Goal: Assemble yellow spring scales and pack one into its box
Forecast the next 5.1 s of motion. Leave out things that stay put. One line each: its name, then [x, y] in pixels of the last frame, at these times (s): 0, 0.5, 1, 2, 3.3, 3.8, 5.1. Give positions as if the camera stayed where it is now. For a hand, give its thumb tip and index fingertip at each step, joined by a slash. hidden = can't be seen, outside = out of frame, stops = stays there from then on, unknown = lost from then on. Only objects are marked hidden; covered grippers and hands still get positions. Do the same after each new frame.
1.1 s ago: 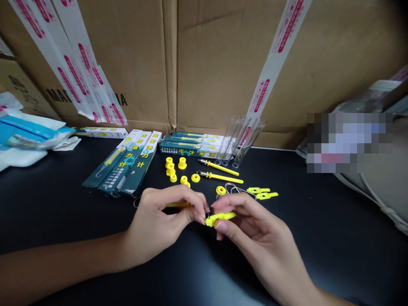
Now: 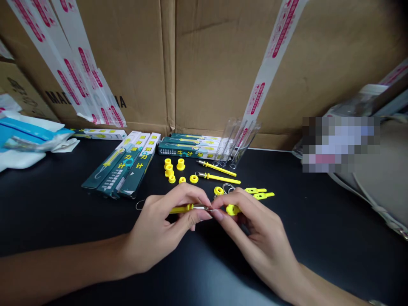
yellow scale rod with spring, cap and hook: [182, 209] [184, 211] [186, 207] [179, 208] [180, 210] [185, 212] [189, 216]
flat yellow slotted connector: [233, 210] [236, 206] [239, 210] [227, 208] [217, 210] [220, 207] [215, 211]
left hand: [205, 208]/[209, 207] [208, 212]/[212, 204] [208, 210]/[213, 208] [198, 204]/[201, 210] [195, 207]/[199, 215] [195, 212]/[202, 217] [198, 216]/[203, 224]
right hand: [216, 212]/[210, 212] [215, 205]/[213, 215] [215, 210]/[212, 216] [227, 215]/[209, 198] [223, 219]/[221, 219] [218, 213]/[208, 211] [212, 204]/[208, 215]

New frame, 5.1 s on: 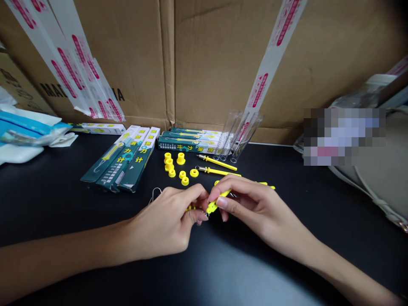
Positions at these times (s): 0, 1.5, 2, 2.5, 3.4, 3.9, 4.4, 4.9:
flat yellow slotted connector: [216, 202] [211, 209] [209, 212] [211, 203] [209, 209] [210, 199] [213, 190] [216, 194]
left hand: [198, 209]/[204, 216] [202, 212]/[202, 216] [196, 216]/[198, 206] [200, 207]/[187, 207] [201, 214]/[190, 217] [205, 217]/[201, 211] [204, 209]/[201, 200] [203, 206]/[188, 202]
right hand: [213, 196]/[209, 207] [214, 199]/[208, 207] [208, 202]/[208, 208] [206, 201]/[210, 201] [209, 205]/[197, 199] [206, 200]/[205, 191] [208, 193]/[207, 176] [212, 193]/[210, 190]

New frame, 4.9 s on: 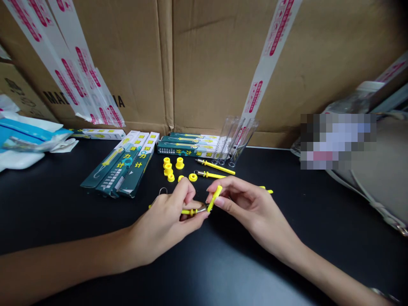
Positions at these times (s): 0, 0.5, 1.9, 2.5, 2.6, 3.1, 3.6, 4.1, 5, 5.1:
yellow scale rod with spring, cap and hook: [187, 212] [186, 211] [185, 200] [194, 197] [191, 195] [192, 205] [184, 203] [176, 202] stops
flat yellow slotted connector: [214, 199] [218, 198] [220, 195] [228, 191] [227, 191] [232, 192] [213, 199] [204, 200] [203, 191] [203, 191]
left hand: [202, 210]/[187, 207] [200, 210]/[189, 207] [178, 190]/[200, 194] [193, 195]/[215, 192] [205, 205]/[211, 185] [207, 209]/[211, 201] [196, 198]/[204, 201] [195, 197]/[199, 205] [192, 194]/[190, 202] [193, 194]/[191, 202]
right hand: [209, 198]/[208, 195] [211, 201]/[207, 190] [217, 199]/[214, 198] [218, 195]/[218, 192] [218, 196]/[219, 192] [222, 192]/[224, 198] [214, 203]/[212, 184] [218, 203]/[214, 189] [216, 198]/[211, 199] [220, 191]/[213, 186]

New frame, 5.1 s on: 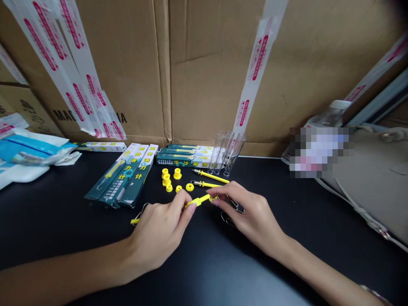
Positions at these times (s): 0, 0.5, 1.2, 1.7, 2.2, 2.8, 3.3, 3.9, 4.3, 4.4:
yellow scale rod with spring, cap and hook: [172, 211] [172, 211] [175, 214] [179, 214] [191, 205] [204, 198] [208, 199] [214, 199] stops
flat yellow slotted connector: [199, 201] [200, 203] [202, 207] [205, 208] [229, 181] [240, 172] [241, 172] [247, 171] stops
left hand: [190, 204]/[188, 211] [191, 205]/[190, 213] [196, 210]/[192, 216] [195, 212]/[195, 220] [192, 209]/[202, 195] [187, 212]/[200, 198] [203, 218]/[198, 205] [195, 204]/[200, 190] [217, 161]/[208, 141] [219, 160]/[210, 141]
right hand: [214, 200]/[207, 195] [216, 198]/[212, 190] [208, 208]/[206, 193] [203, 213]/[201, 206] [228, 182]/[225, 181] [242, 169]/[238, 172] [241, 170]/[239, 171] [244, 169]/[244, 172] stops

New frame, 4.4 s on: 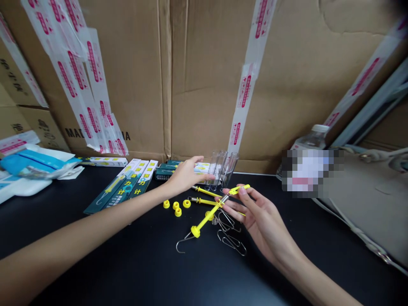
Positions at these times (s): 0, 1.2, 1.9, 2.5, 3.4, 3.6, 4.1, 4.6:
yellow scale rod with spring, cap and hook: [208, 217] [192, 284] [196, 279] [196, 268] [187, 262] [193, 259] [193, 253] [200, 244]
flat yellow slotted connector: [238, 189] [205, 229] [206, 222] [202, 211] [199, 212] [198, 208] [194, 202] [188, 196]
clear plastic tube: [214, 170] [198, 178] [194, 178] [191, 178] [184, 181] [182, 181] stops
left hand: [215, 177]/[207, 158] [205, 177]/[202, 183] [203, 185]/[201, 187] [202, 189]/[196, 186] [194, 197]/[192, 194] [194, 195]/[190, 192] [191, 190]/[188, 188] [186, 187]/[185, 186]
right hand: [238, 186]/[236, 189] [200, 225]/[198, 227] [203, 219]/[205, 224] [205, 229]/[212, 209] [203, 225]/[215, 209] [204, 221]/[215, 207] [201, 215]/[205, 224] [187, 245]/[202, 215]

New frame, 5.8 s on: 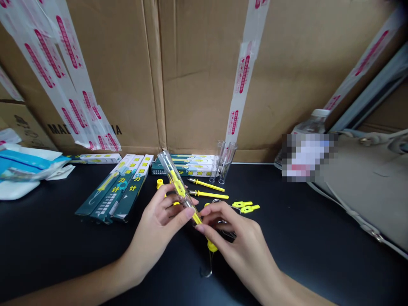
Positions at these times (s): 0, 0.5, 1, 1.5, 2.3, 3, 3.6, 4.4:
yellow scale rod with spring, cap and hook: [198, 221] [194, 218] [193, 217] [189, 210] [188, 207] [190, 214] [190, 205] [187, 207]
flat yellow slotted connector: [177, 182] [166, 177] [167, 177] [162, 175] [159, 173] [161, 172] [168, 162] [163, 164]
clear plastic tube: [179, 186] [169, 179] [168, 178] [162, 175] [160, 176] [167, 180] [182, 190] [179, 190]
left hand: [195, 206]/[183, 191] [186, 195]/[172, 183] [188, 197]/[175, 183] [181, 191]/[170, 179] [179, 189]/[168, 179] [186, 196]/[175, 183] [198, 206]/[191, 191] [199, 211]/[189, 194]
right hand: [197, 226]/[199, 219] [192, 248]/[200, 219] [189, 244]/[203, 223] [190, 234]/[202, 219] [197, 228]/[195, 213] [191, 243]/[201, 215] [199, 227]/[206, 217] [189, 238]/[194, 234]

